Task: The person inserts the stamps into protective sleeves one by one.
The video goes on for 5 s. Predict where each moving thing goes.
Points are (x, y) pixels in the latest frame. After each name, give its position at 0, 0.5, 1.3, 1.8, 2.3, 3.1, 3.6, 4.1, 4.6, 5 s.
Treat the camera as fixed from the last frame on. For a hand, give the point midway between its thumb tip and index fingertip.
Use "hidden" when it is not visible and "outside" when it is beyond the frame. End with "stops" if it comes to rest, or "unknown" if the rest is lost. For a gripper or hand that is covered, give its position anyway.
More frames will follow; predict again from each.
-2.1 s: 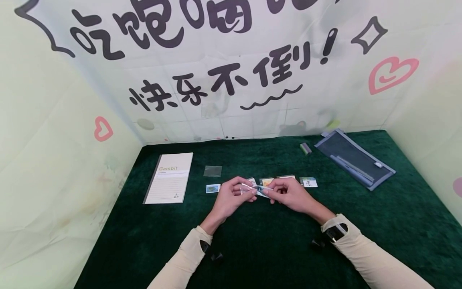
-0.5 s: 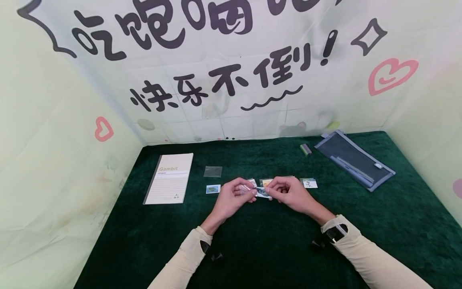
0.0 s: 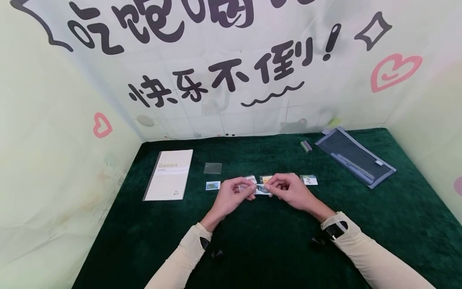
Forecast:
dark blue picture stamp: (262, 189) (262, 188) (260, 188) (260, 190) (259, 191) (259, 192) (259, 191) (237, 182) (229, 181) (232, 181)
clear plastic stamp sleeve: (248, 189) (250, 188) (255, 188) (257, 190) (257, 191) (258, 192) (258, 191) (236, 182) (229, 181) (231, 181)
left hand: (256, 187) (256, 187) (256, 186) (258, 188) (258, 188) (259, 189) (257, 188) (231, 178) (224, 177) (227, 176)
right hand: (268, 188) (267, 186) (267, 187) (266, 189) (267, 189) (266, 191) (264, 190) (242, 179) stops

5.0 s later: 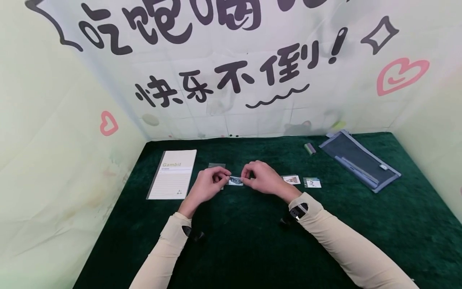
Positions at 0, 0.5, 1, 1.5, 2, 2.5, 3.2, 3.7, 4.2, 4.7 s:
blue-green landscape stamp: (216, 186) (216, 186) (216, 186) (216, 186) (215, 184) (237, 177) (272, 180) (276, 177) stops
clear plastic stamp sleeve: (217, 165) (217, 165) (217, 165) (217, 165) (219, 169) (220, 164) (259, 179) stops
left hand: (230, 177) (230, 179) (219, 168) (212, 163) (213, 163) (215, 162) (257, 176) (259, 181) stops
right hand: (242, 180) (241, 180) (225, 183) (217, 187) (218, 186) (240, 179) (274, 180) (280, 178) stops

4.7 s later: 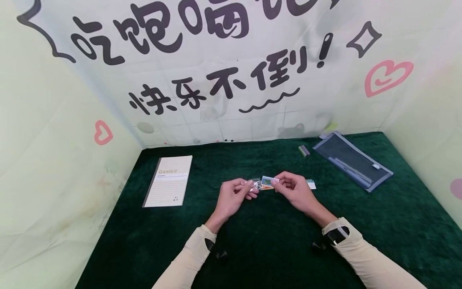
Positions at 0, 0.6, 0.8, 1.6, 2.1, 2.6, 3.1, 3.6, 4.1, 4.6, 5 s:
blue-green landscape stamp: (269, 181) (268, 185) (268, 185) (266, 184) (266, 186) (267, 188) (266, 189) (265, 191) (262, 191) stops
left hand: (255, 184) (255, 184) (256, 185) (253, 183) (254, 184) (255, 184) (258, 188) (261, 192) (261, 192) (257, 188) (256, 185)
right hand: (274, 183) (273, 186) (273, 185) (271, 188) stops

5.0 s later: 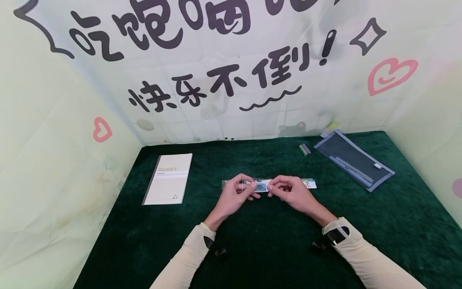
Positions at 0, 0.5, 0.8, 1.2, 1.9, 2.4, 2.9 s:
blue-green landscape stamp: (261, 187) (261, 189) (260, 189) (260, 190) (243, 181) (213, 182) (210, 186)
clear plastic stamp sleeve: (253, 186) (253, 188) (253, 188) (254, 189) (241, 181) (213, 182) (209, 185)
left hand: (256, 184) (257, 185) (257, 185) (258, 186) (239, 176) (208, 177) (205, 181)
right hand: (270, 188) (268, 191) (268, 191) (268, 190) (250, 181) (219, 179) (213, 183)

